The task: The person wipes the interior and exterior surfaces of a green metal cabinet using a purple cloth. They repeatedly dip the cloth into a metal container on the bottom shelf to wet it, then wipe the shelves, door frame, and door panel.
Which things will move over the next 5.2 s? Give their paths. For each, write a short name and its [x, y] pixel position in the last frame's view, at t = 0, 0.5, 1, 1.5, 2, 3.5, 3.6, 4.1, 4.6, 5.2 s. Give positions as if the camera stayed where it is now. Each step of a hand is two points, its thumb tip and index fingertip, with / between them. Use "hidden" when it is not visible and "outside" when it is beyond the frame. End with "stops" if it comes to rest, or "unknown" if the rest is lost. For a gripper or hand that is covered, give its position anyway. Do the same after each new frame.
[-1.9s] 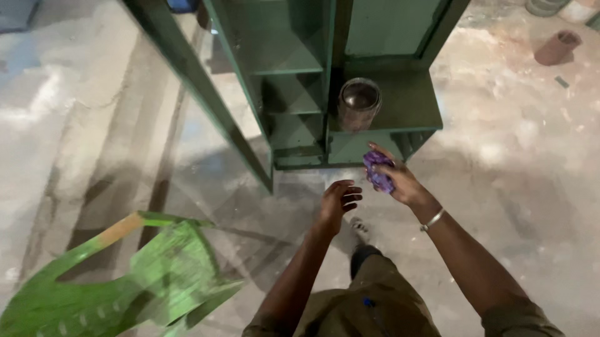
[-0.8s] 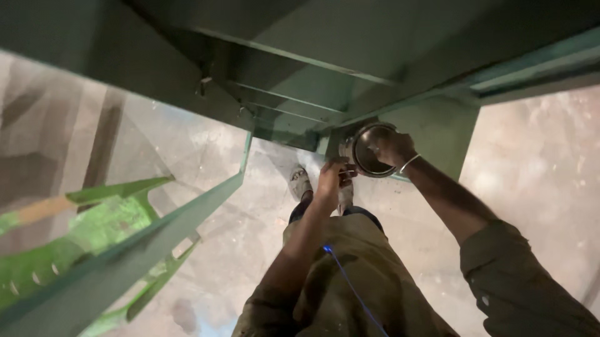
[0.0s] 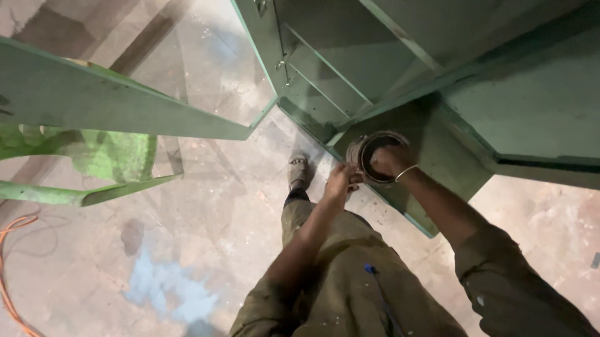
purple striped cloth: hidden hidden [402, 161] [350, 190] [276, 233] outside outside outside outside outside
left hand: [352, 168]/[355, 166] [366, 157]/[361, 153] [370, 157]/[366, 150] [348, 210]/[344, 197] [264, 241]/[263, 233] outside outside outside outside outside
right hand: [376, 164]/[379, 161] [372, 179]/[374, 176] [396, 155]/[400, 141] [356, 188]/[351, 174] [281, 239]/[283, 219] outside/[230, 328] outside/[230, 335] outside outside outside

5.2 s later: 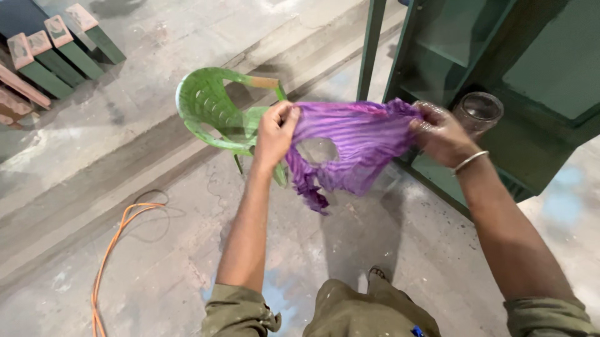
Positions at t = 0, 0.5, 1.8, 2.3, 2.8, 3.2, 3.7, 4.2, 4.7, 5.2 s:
purple striped cloth: [349, 145] [348, 141] [381, 192] [340, 190] [371, 202] [356, 209] [330, 203] [314, 207] [314, 196] [336, 174]
left hand: [301, 106]/[300, 114] [297, 83]/[297, 94] [374, 165]/[372, 149] [306, 198]/[330, 195] [364, 188]/[367, 184] [324, 214]/[323, 216] [322, 197]/[323, 194] [302, 205]/[302, 205] [296, 199]/[291, 200] [325, 171]/[312, 172]
right hand: [400, 133]/[394, 122] [410, 151]/[408, 135] [393, 175]/[365, 192] [338, 173]/[325, 178] [388, 192]/[370, 204] [363, 182]/[355, 185] [355, 181]/[346, 179] [314, 196]/[306, 189] [316, 190]/[315, 180] [340, 165]/[335, 160]

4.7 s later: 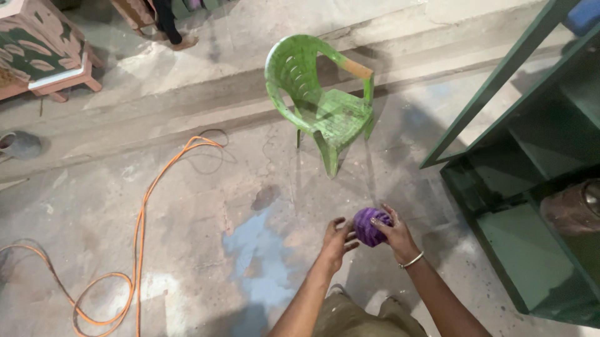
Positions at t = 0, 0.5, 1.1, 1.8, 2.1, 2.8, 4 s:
purple striped cloth: [371, 227] [406, 216] [483, 193] outside outside [599, 231] [542, 76]
left hand: [353, 222]/[346, 218] [395, 208]/[381, 201] [464, 193]/[450, 192] [552, 192]/[542, 199] [550, 196]/[545, 201] [570, 193]/[569, 200] [501, 98]/[506, 106]
right hand: [377, 222]/[379, 210] [415, 208]/[411, 199] [490, 192]/[480, 188] outside [588, 221]/[591, 223] outside [532, 80]/[559, 69]

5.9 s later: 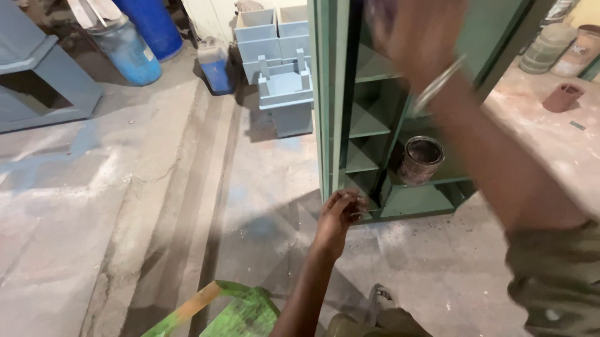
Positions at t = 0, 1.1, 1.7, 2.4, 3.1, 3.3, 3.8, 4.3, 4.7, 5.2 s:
purple striped cloth: [380, 17] hidden [451, 194] [380, 191] [362, 203] [358, 206] [369, 198] [368, 242] [446, 194] [456, 192]
left hand: [349, 198]/[356, 195] [409, 208]/[413, 209] [399, 240]/[401, 240] [332, 278]/[339, 275] [339, 280]/[345, 277] [336, 293]/[342, 290] [334, 293]/[341, 292] [345, 278]/[350, 277] [398, 230]/[405, 232] [411, 214]/[415, 214]
right hand: [363, 42]/[359, 12] [423, 179]/[422, 181] [461, 193]/[455, 188] [374, 207]/[386, 195] unknown

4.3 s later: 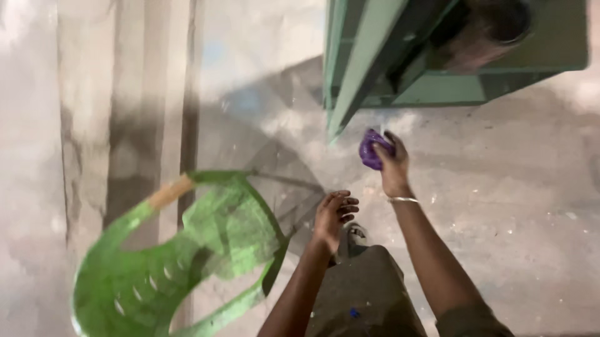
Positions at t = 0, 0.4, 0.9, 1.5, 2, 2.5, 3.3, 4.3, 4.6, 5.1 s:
purple striped cloth: [375, 149] [499, 85] [512, 79] [525, 74] [475, 95] [374, 115] [391, 56] [363, 128] [364, 114] [352, 137]
left hand: [342, 196]/[349, 194] [419, 143]/[428, 145] [441, 118]/[447, 117] [426, 135]/[431, 133] [354, 177]/[363, 175] [328, 173]/[331, 168] [331, 119]/[333, 116] [332, 123]/[333, 120] stops
right hand: [380, 143]/[385, 135] [520, 71]/[501, 70] [487, 40]/[486, 39] [540, 71]/[530, 64] [489, 99]/[480, 79] [370, 128]/[377, 118] [368, 58]/[379, 47] [362, 127]/[365, 120] [360, 113]/[366, 106] [348, 135]/[353, 129]

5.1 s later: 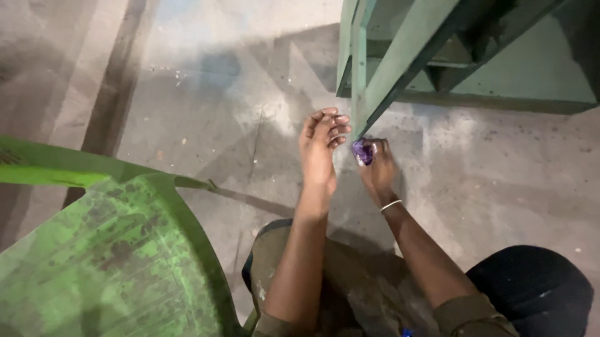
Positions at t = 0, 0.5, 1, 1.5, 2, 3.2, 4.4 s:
purple striped cloth: [364, 152] [368, 141] [366, 141] [354, 155] [370, 118] hidden hidden
right hand: [357, 147]/[368, 138] [364, 138]/[374, 132] [362, 132]/[371, 133] [348, 150]/[358, 144] [364, 115]/[372, 104] unknown

